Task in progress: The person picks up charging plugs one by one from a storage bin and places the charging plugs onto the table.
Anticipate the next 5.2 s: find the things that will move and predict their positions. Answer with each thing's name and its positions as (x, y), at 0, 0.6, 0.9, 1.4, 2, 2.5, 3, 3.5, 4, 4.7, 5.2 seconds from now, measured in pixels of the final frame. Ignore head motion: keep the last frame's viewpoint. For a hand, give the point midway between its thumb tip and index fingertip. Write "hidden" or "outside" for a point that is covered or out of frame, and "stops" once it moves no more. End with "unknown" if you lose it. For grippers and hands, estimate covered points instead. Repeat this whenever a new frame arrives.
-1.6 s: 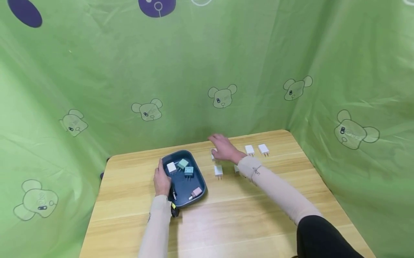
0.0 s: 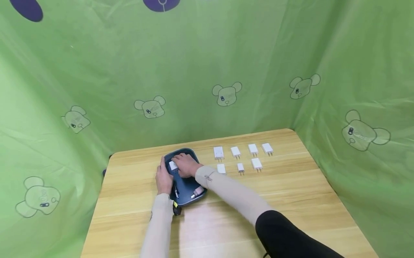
white charging plug: (173, 166) (173, 166) (172, 166) (172, 166) (176, 173) (179, 179) (180, 179) (181, 177) (184, 172) (195, 160) (218, 146)
right hand: (186, 164) (183, 169) (185, 170) (185, 172) (187, 177) (191, 180) (193, 181) (193, 178) (195, 173) (206, 163) (226, 148)

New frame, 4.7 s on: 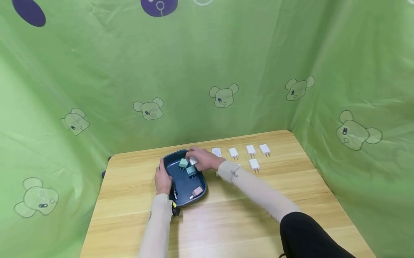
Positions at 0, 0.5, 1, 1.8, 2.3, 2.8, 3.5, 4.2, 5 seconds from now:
white charging plug: (193, 161) (216, 147) (239, 140) (266, 151) (266, 161) (267, 164) (268, 165) stops
right hand: (204, 163) (224, 149) (247, 141) (274, 150) (276, 159) (276, 163) (277, 163) (277, 152) (243, 141)

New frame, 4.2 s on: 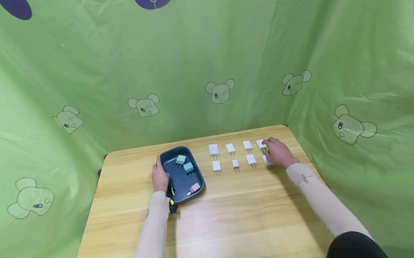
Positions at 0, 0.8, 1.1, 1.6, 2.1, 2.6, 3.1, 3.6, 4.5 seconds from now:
right hand: (274, 147) (240, 137) (223, 140) (206, 147) (196, 157) (196, 164) (198, 169) (198, 172) (199, 175)

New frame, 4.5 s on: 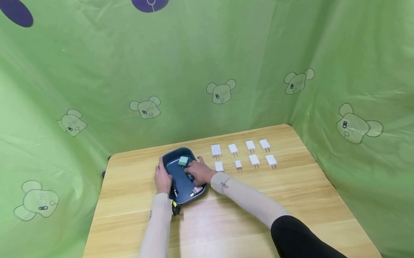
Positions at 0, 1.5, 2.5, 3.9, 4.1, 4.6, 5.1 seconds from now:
teal blue charging plug: (190, 176) (205, 156) (219, 167) (222, 188) (222, 188) (224, 188) (224, 184)
right hand: (201, 176) (215, 157) (227, 167) (235, 189) (236, 189) (237, 190) (236, 185)

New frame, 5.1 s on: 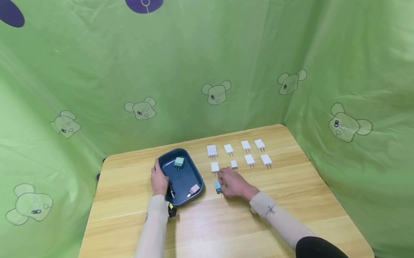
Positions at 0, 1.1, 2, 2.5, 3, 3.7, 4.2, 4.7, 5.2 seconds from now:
right hand: (232, 185) (195, 181) (198, 193) (198, 190) (194, 192) (196, 196) (199, 195) (204, 192) (204, 191)

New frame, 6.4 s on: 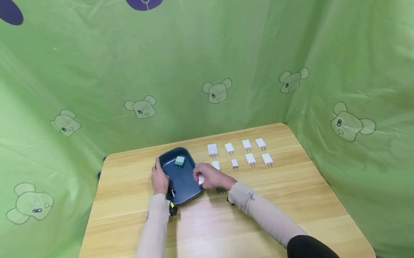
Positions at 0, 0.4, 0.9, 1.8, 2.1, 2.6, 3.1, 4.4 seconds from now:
pink charging plug: (201, 180) (215, 173) (227, 171) (238, 178) (239, 179) (239, 182) stops
right hand: (213, 181) (225, 176) (235, 174) (244, 182) (245, 183) (248, 185) (248, 187) (242, 169)

